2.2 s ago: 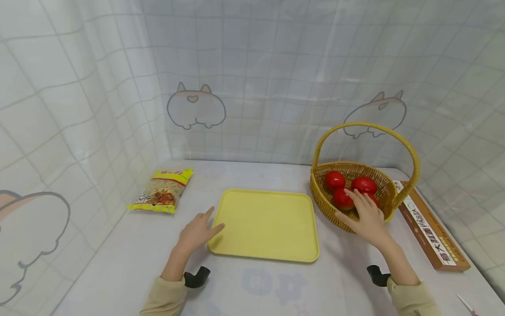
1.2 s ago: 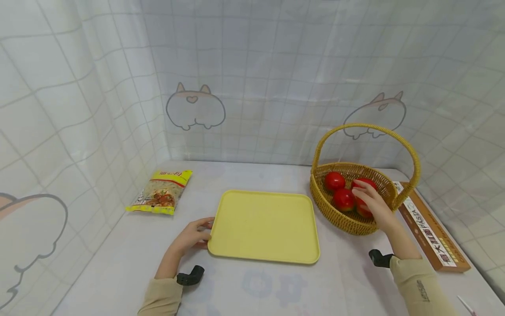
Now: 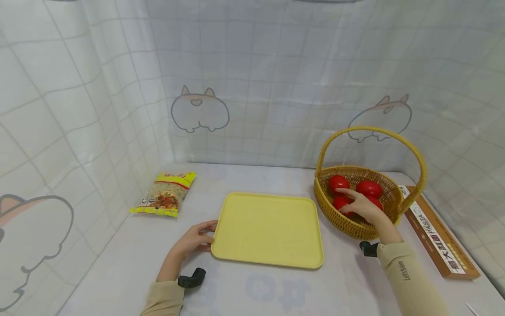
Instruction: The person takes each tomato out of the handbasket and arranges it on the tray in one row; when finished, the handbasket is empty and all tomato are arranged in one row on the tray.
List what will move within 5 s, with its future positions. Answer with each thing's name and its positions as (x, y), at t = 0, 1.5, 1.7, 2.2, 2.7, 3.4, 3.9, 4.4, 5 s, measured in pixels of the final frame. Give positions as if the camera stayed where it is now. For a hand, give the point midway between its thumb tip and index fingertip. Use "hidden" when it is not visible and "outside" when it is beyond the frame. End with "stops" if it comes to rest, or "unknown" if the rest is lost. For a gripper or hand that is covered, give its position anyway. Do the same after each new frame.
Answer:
red and yellow tomato: (343, 205) (347, 186) (344, 184) (337, 183) (331, 184) (307, 191) (285, 195) (260, 203) (235, 214)
right hand: (332, 201) (345, 180) (343, 178) (337, 178) (327, 183) (301, 192) (277, 195) (252, 201) (227, 213)

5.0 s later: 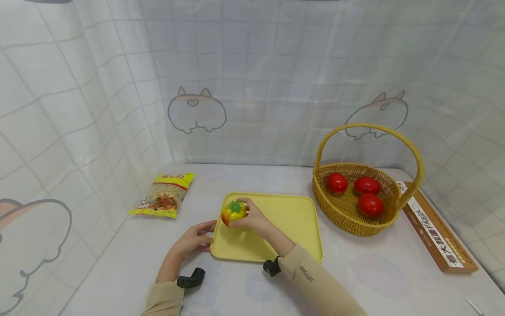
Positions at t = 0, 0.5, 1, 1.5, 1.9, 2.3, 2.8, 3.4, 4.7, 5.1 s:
red and yellow tomato: (234, 213) (228, 219) (227, 220) stops
right hand: (226, 213) (219, 218) (218, 220) (224, 214) (237, 205) (252, 199) (276, 190) (300, 184) (347, 182) (363, 182)

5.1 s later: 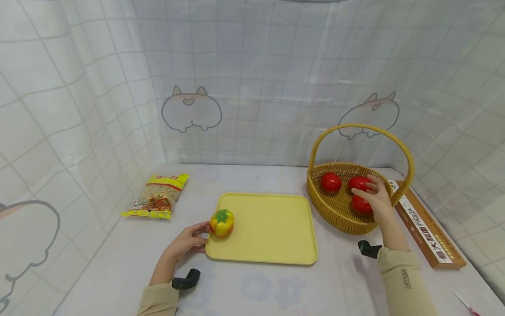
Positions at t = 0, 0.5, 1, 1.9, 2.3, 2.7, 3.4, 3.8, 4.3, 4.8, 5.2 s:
red and yellow tomato: (361, 205) (360, 203) (358, 201) (349, 177) (339, 176) (324, 179) (278, 197) (257, 212) (249, 223) stops
right hand: (357, 181) (355, 189) (351, 198) (345, 174) (337, 174) (317, 179) (274, 197) (252, 212) (242, 222) stops

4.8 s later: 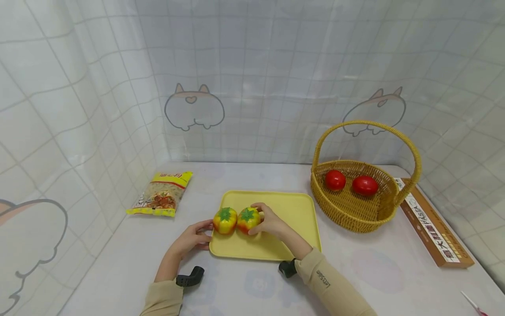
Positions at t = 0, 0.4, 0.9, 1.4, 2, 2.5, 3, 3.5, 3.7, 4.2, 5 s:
right hand: (243, 220) (245, 217) (265, 198) (282, 191) (303, 184) (323, 175) (333, 168) (334, 161) (335, 159) (336, 155) (336, 153)

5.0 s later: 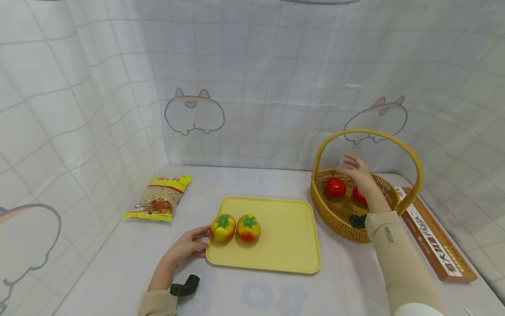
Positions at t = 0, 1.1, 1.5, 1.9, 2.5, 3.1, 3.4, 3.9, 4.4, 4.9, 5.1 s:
red and yellow tomato: (335, 188) (335, 188) (334, 188) (337, 183) (349, 167) (350, 163) (345, 162) (336, 169) (316, 178) (292, 194) (285, 203)
right hand: (337, 160) (328, 177) (325, 183) (329, 178) (343, 164) (343, 156) (342, 158) (330, 164) (310, 174) (288, 193) (280, 201)

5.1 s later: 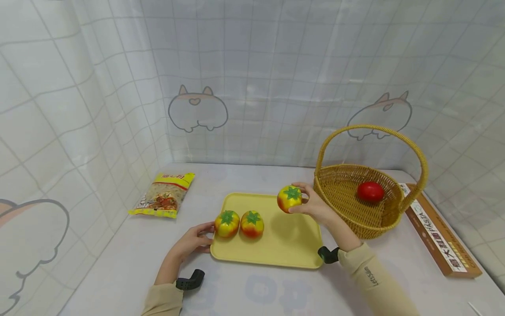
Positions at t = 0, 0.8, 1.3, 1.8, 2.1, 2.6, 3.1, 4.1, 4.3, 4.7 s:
red and yellow tomato: (290, 199) (275, 223) stops
right hand: (284, 197) (269, 224) (270, 219) (288, 197) (296, 191) (312, 185) (335, 167) (356, 160) (358, 164) (360, 173)

